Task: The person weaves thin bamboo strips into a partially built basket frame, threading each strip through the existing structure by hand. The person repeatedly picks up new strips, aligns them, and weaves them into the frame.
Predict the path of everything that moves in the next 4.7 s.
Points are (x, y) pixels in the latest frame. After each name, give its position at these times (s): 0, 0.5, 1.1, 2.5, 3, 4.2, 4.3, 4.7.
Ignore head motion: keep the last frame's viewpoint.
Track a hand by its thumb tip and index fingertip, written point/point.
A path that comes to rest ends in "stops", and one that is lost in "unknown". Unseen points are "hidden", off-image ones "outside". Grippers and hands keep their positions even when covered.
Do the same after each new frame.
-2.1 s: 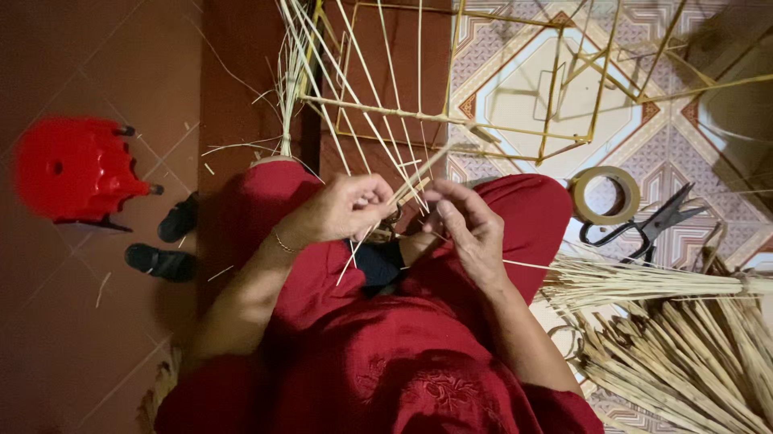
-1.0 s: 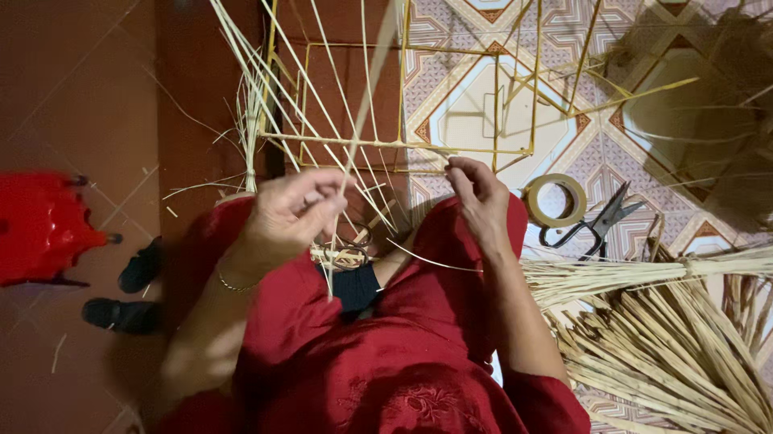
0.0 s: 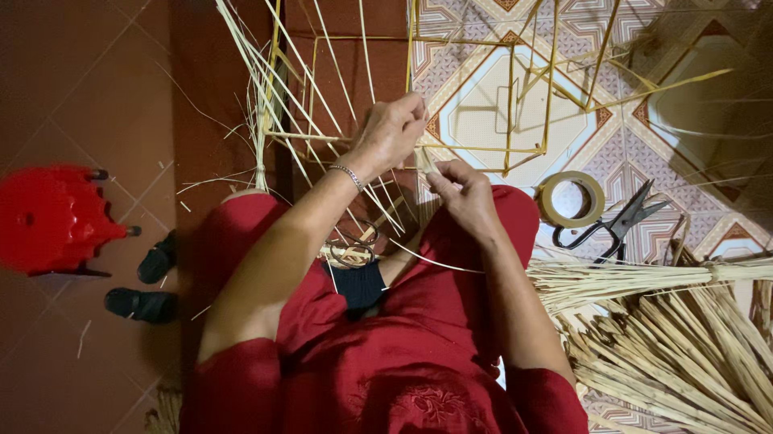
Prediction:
flat wide fibre wrapping strip: (426, 165) (444, 201) (422, 198) (420, 200) (431, 169) (476, 139) (474, 134) (470, 122)
thin bamboo strip: (411, 66) (408, 58) (410, 138) (443, 96) (383, 77) (425, 74) stops
left hand: (421, 122)/(419, 125) (419, 106)/(420, 108) (408, 206)/(404, 210) (418, 211)/(414, 214) (380, 170)/(390, 164) (423, 129)/(421, 129) (423, 130)/(420, 128) (425, 140)/(419, 134)
right hand: (431, 176)/(431, 171) (440, 181)/(437, 178) (428, 206)/(426, 183) (451, 178)/(452, 173) (437, 183)/(443, 181) (474, 140)/(464, 131) (473, 134)/(463, 126) (467, 124)/(456, 117)

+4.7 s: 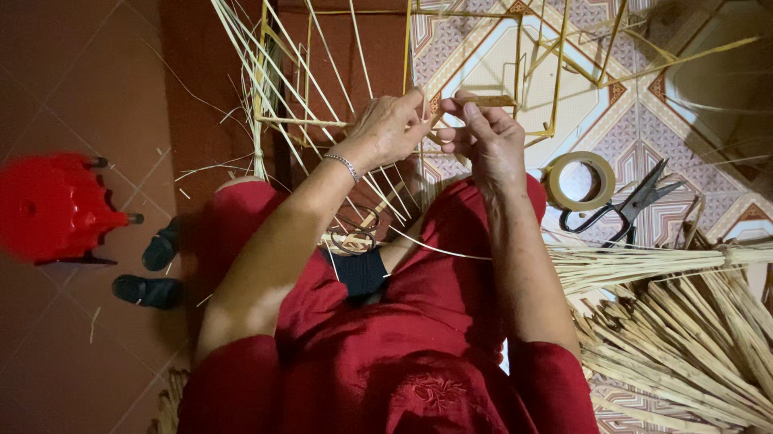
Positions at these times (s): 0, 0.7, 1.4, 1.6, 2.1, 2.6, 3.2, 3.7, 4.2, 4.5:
flat wide fibre wrapping strip: (473, 102) (448, 125) (465, 167) (472, 167) (464, 166) (447, 156) (462, 175) (453, 113) (464, 136) (475, 138)
thin bamboo strip: (424, 58) (426, 54) (427, 51) (429, 51) (420, 47) (435, 48) (429, 47) (429, 39) (438, 47) (450, 43)
left hand: (426, 122)/(420, 115) (424, 127)/(435, 125) (418, 130)/(414, 136) (422, 125)/(423, 126) (427, 120)/(423, 127) (416, 140)/(437, 121) (406, 127)/(423, 116) (414, 135)/(423, 116) (431, 136)/(434, 137) (425, 142)/(431, 135)
right hand: (471, 104)/(459, 97) (464, 119)/(460, 108) (424, 158)/(427, 153) (420, 160)/(425, 153) (415, 155)/(411, 162) (453, 152)/(450, 139) (432, 168)/(438, 170) (466, 100)/(475, 111) (475, 112)/(483, 110) (443, 158)/(459, 147)

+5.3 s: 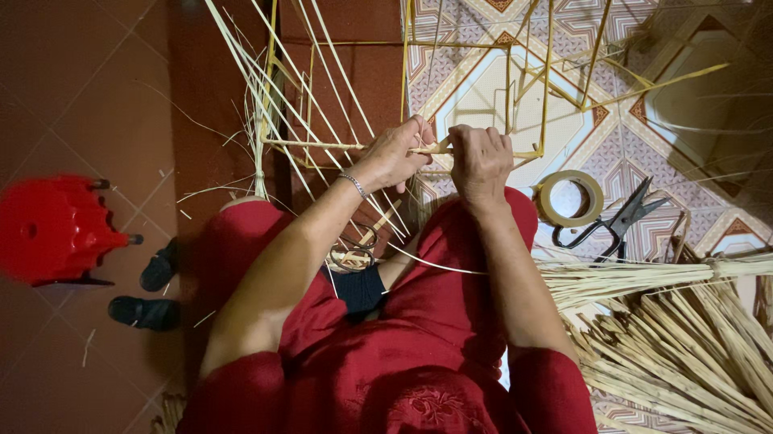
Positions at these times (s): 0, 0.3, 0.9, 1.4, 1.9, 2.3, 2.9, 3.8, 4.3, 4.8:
flat wide fibre wrapping strip: (441, 147) (443, 145) (440, 140) (441, 165) (422, 180) (420, 200) (435, 175) (445, 193) stops
thin bamboo strip: (432, 66) (434, 69) (436, 67) (443, 69) (443, 71) (449, 69) (409, 65) stops
thin bamboo strip: (481, 274) (481, 274) (481, 274) (481, 274) (481, 274) (481, 274) (472, 256) (256, 176) (84, 180) (478, 86)
left hand: (429, 159)/(427, 140) (428, 157)/(427, 141) (431, 155)/(439, 146) (433, 150)/(438, 153) (428, 149)/(435, 147) (427, 151)/(441, 139) (437, 210)/(438, 207) (109, 203)/(123, 196) (153, 201)/(148, 193) (443, 118)/(452, 115)
right hand: (455, 131)/(456, 134) (444, 152)/(452, 134) (449, 136)/(444, 130) (465, 167)/(469, 157) (431, 166)/(438, 163) (428, 173)/(422, 179) (442, 163)/(440, 171) (445, 168)/(438, 170) (450, 159)/(441, 164) (443, 161)/(437, 163)

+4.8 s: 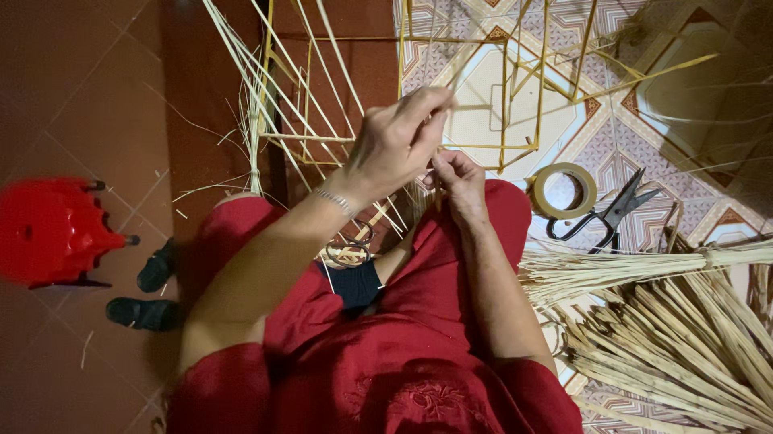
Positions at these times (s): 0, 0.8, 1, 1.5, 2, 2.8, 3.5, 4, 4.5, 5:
flat wide fibre wrapping strip: (438, 183) (438, 187) (442, 190) (448, 192) (444, 196) (438, 183) (438, 183) (435, 169) (429, 166) (439, 159)
thin bamboo strip: (461, 66) (444, 37) (446, 51) (435, 62) (426, 66) (424, 60) (449, 60) (433, 61) (437, 60) (420, 60)
left hand: (436, 112)/(445, 108) (432, 82)/(429, 86) (434, 109)/(429, 111) (432, 124)/(425, 123) (434, 135)/(434, 134) (430, 148)/(436, 138) (432, 145)/(438, 144) (423, 143)/(429, 142) (426, 142)/(431, 144) (425, 150)/(430, 147)
right hand: (438, 156)/(432, 158) (436, 158)/(435, 156) (439, 163)/(438, 160) (444, 163)/(440, 162) (442, 171)/(442, 170) (460, 133)/(464, 132) (445, 162)/(451, 156) (429, 166)/(430, 165) (420, 170)/(421, 168) (440, 163)/(439, 167)

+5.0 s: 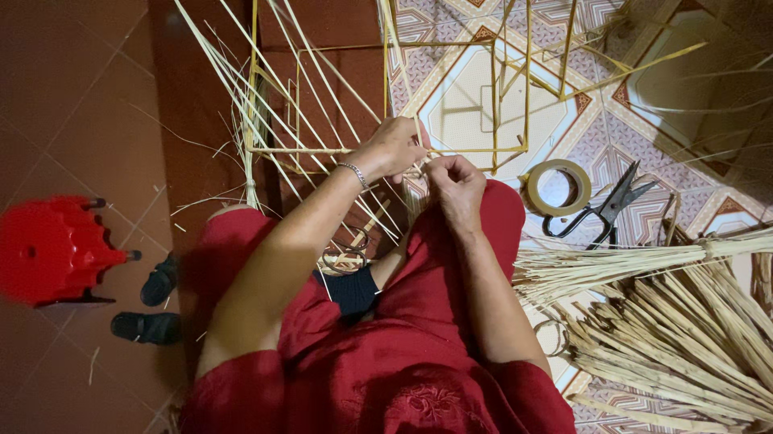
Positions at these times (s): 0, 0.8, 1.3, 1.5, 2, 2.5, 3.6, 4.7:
flat wide fibre wrapping strip: (432, 162) (435, 175) (435, 175) (435, 175) (443, 163) (446, 141) (440, 165) hidden
left hand: (418, 152)/(423, 149) (429, 154)/(426, 142) (432, 151)/(434, 146) (430, 152)/(432, 152) (428, 154)/(434, 154) (431, 159)/(434, 151) (430, 159)/(432, 149) (415, 168)/(412, 169)
right hand: (434, 165)/(433, 169) (442, 150)/(446, 146) (444, 136)/(451, 135) (453, 150)/(459, 147) (450, 173)/(452, 171) (456, 128)/(462, 127) (440, 162)/(445, 157) (414, 155)/(417, 154)

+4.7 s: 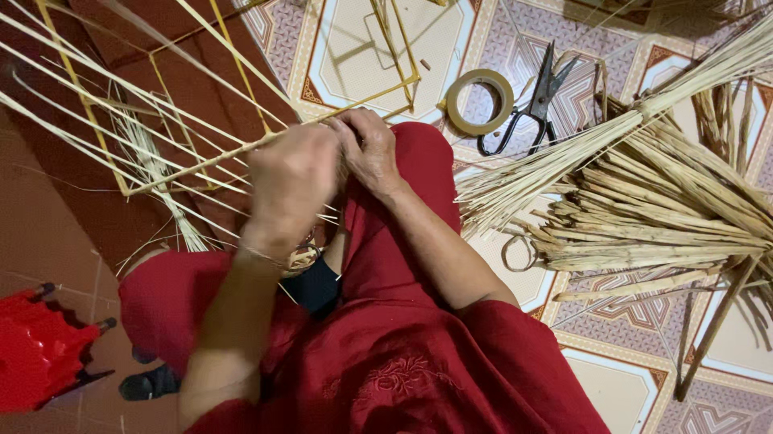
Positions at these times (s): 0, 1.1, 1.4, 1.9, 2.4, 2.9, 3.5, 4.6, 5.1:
thin bamboo strip: hidden (449, 170) (423, 176) (452, 177) (199, 129) (289, 15) (298, 6) outside (265, 9)
left hand: (333, 140)/(332, 142) (341, 192)/(342, 185) (280, 228)/(275, 204) (419, 182)/(417, 177) (173, 115)/(177, 111) (318, 63)/(319, 61) (335, 75)/(331, 79) (347, 105)/(334, 93) (350, 118)/(342, 103)
right hand: (333, 123)/(337, 121) (331, 131)/(328, 124) (334, 127)/(334, 124) (348, 128)/(350, 121) (359, 119)/(362, 125) (360, 119)/(362, 122) (360, 119)/(362, 121) (367, 105)/(369, 114) (382, 98)/(366, 106)

